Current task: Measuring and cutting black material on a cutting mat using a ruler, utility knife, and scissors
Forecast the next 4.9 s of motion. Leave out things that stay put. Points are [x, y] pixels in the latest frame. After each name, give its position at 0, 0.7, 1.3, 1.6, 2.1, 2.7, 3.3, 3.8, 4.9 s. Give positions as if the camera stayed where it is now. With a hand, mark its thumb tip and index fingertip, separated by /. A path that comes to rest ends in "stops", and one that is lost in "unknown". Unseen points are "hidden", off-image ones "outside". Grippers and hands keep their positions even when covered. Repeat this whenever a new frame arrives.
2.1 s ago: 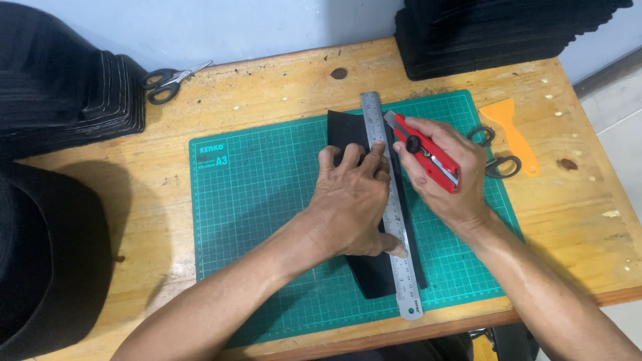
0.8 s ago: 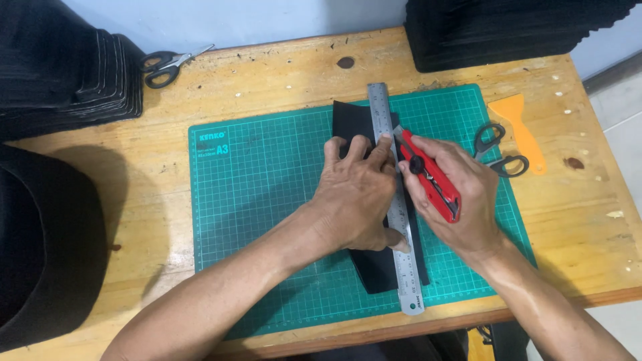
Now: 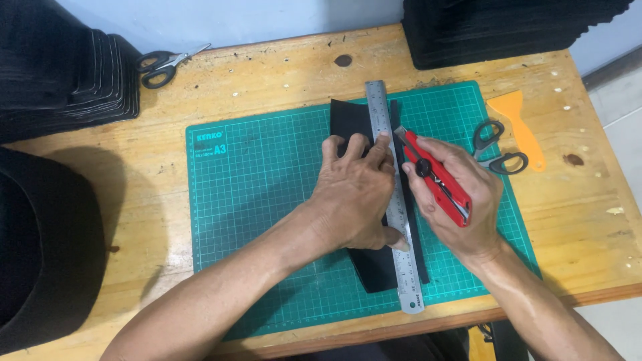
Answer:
red utility knife: [434, 178] [434, 194] [440, 235] [440, 242] [445, 237] [454, 253] [464, 315] [462, 316] [465, 110]
right hand: [405, 169]/[420, 142] [406, 184]/[416, 156] [407, 221]/[425, 194] [411, 224]/[429, 204] [411, 221]/[430, 198] [416, 233]/[432, 210] [431, 284]/[437, 260] [429, 280]/[436, 264] [462, 121]/[447, 99]

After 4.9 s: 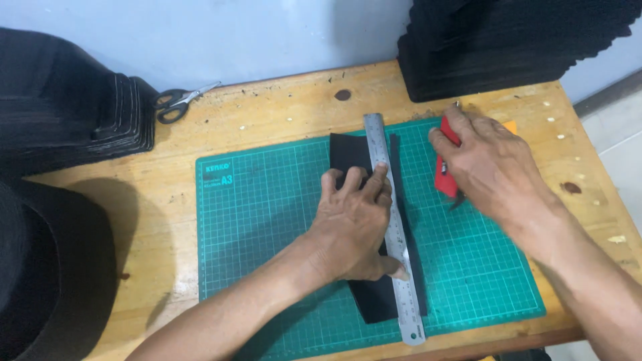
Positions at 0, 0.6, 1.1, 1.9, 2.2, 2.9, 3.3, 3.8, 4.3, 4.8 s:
red utility knife: [447, 155] [419, 188] stops
steel ruler: [395, 230] [396, 230] [394, 228] [394, 233] [418, 201] stops
black rectangular sheet: [365, 228] [365, 228] [365, 228] [365, 228] [365, 228] [335, 184] [340, 154] [315, 143] [309, 125] [267, 95]
thin black strip: [408, 225] [408, 226] [423, 281] [591, 302] [536, 211] [536, 211] [536, 211] [536, 211] hidden hidden
left hand: [405, 279]/[385, 187] [405, 278]/[386, 182] [404, 276]/[386, 187] [402, 280]/[386, 180] [384, 215]/[343, 153] [316, 161]/[312, 138] [339, 171]/[342, 157] [320, 164]/[317, 142] [326, 150]/[314, 131] [314, 146]/[303, 123]
right hand: [457, 153]/[441, 132] [385, 139]/[377, 127] [434, 315]/[433, 319] [588, 208]/[586, 200] [398, 241]/[407, 213] [367, 191]/[377, 165] [417, 146]/[416, 137] [530, 236]/[543, 235] [579, 259]/[585, 242] [500, 193]/[488, 165]

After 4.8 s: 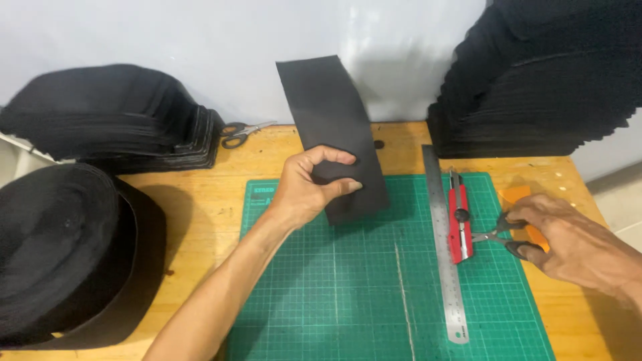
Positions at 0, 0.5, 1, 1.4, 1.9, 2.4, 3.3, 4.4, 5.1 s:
black rectangular sheet: [334, 138] [308, 117] [300, 92] [312, 114] [313, 107] [322, 114] [336, 130] [346, 142] [347, 145]
black-handled scissors: [507, 236] [536, 259] [404, 212] [401, 215] [403, 216] [405, 215] [406, 213] [412, 211] [419, 206]
left hand: [359, 183]/[352, 163] [338, 160]/[331, 141] [344, 162]/[332, 138] [347, 163]/[334, 139] [349, 165]/[337, 142] [355, 172]/[345, 148] [363, 182]/[354, 157] [366, 186]/[363, 166] [368, 189]/[361, 163]
right hand: [517, 249]/[506, 222] [531, 292]/[547, 254] [407, 223]/[403, 233] [396, 226]/[394, 234] [397, 226]/[397, 237] [400, 227]/[396, 240] [399, 225]/[396, 236] [407, 226]/[391, 221] [412, 223]/[406, 232]

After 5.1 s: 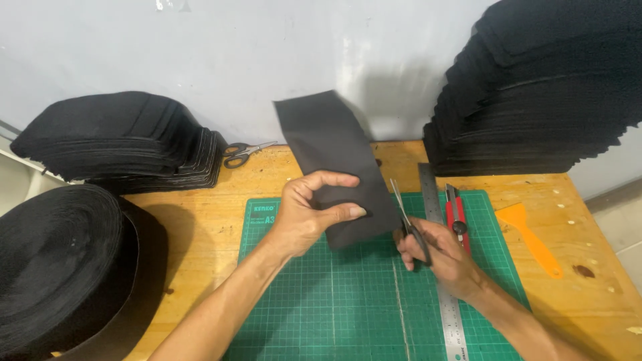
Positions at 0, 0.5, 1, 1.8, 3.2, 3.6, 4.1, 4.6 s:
black rectangular sheet: [340, 167] [317, 142] [314, 142] [349, 202] [352, 200] [357, 205] stops
left hand: [361, 210]/[355, 184] [350, 197]/[340, 172] [347, 196]/[338, 171] [352, 197]/[345, 174] [353, 197]/[346, 176] [357, 203]/[350, 180] stops
right hand: [407, 243]/[401, 252] [400, 248]/[398, 258] [405, 252]/[402, 262] [400, 246]/[419, 247] [398, 244]/[400, 264] [403, 246]/[378, 238] [403, 247]/[378, 236] [401, 240]/[384, 253]

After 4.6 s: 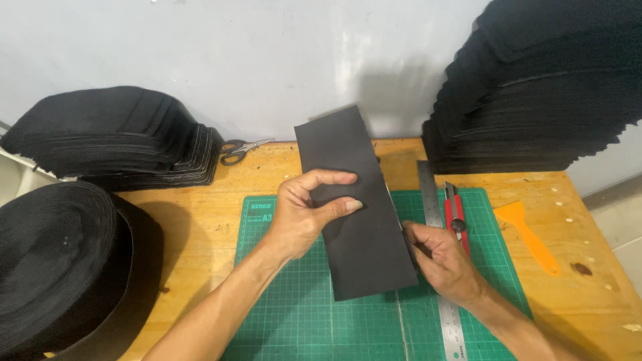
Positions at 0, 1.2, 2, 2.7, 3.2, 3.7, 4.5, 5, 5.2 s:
black rectangular sheet: [357, 204] [366, 216] [346, 195] [343, 221] [355, 223] [362, 228] [368, 237] [374, 248] [368, 240]
left hand: [358, 204]/[352, 180] [367, 217]/[367, 193] [351, 200]/[345, 173] [344, 194]/[338, 171] [351, 196]/[345, 171] [357, 203]/[351, 177] [364, 211]/[359, 184] [372, 220]/[369, 193] [364, 211]/[359, 183]
right hand: [400, 238]/[383, 251] [405, 236]/[397, 249] [407, 247]/[407, 257] [407, 249]/[398, 250] [400, 246]/[407, 264] [402, 245]/[406, 263] [404, 243]/[393, 253] [405, 235]/[393, 250] [405, 242]/[399, 254]

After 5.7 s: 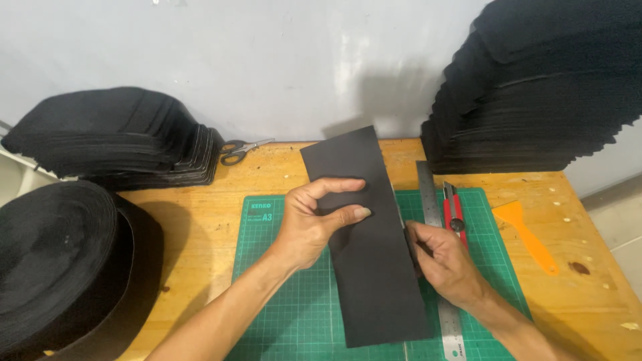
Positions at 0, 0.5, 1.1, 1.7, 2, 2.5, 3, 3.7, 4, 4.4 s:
black rectangular sheet: [369, 238] [370, 255] [362, 238] [367, 245] [367, 249] [371, 259] [375, 254] [374, 261] stops
left hand: [366, 214]/[361, 187] [358, 201]/[350, 174] [352, 199]/[345, 176] [360, 206]/[353, 185] [358, 205]/[353, 183] [364, 206]/[359, 185] [367, 210]/[363, 188] [374, 219]/[372, 197] [378, 224]/[377, 201] [377, 224]/[376, 201]
right hand: [402, 237]/[386, 247] [396, 252]/[405, 246] [398, 252]/[404, 260] [393, 251]/[407, 263] [401, 252]/[405, 266] [399, 244]/[373, 243] [401, 243]/[380, 246] [403, 241]/[379, 236] [404, 235]/[382, 237] [403, 240]/[379, 232]

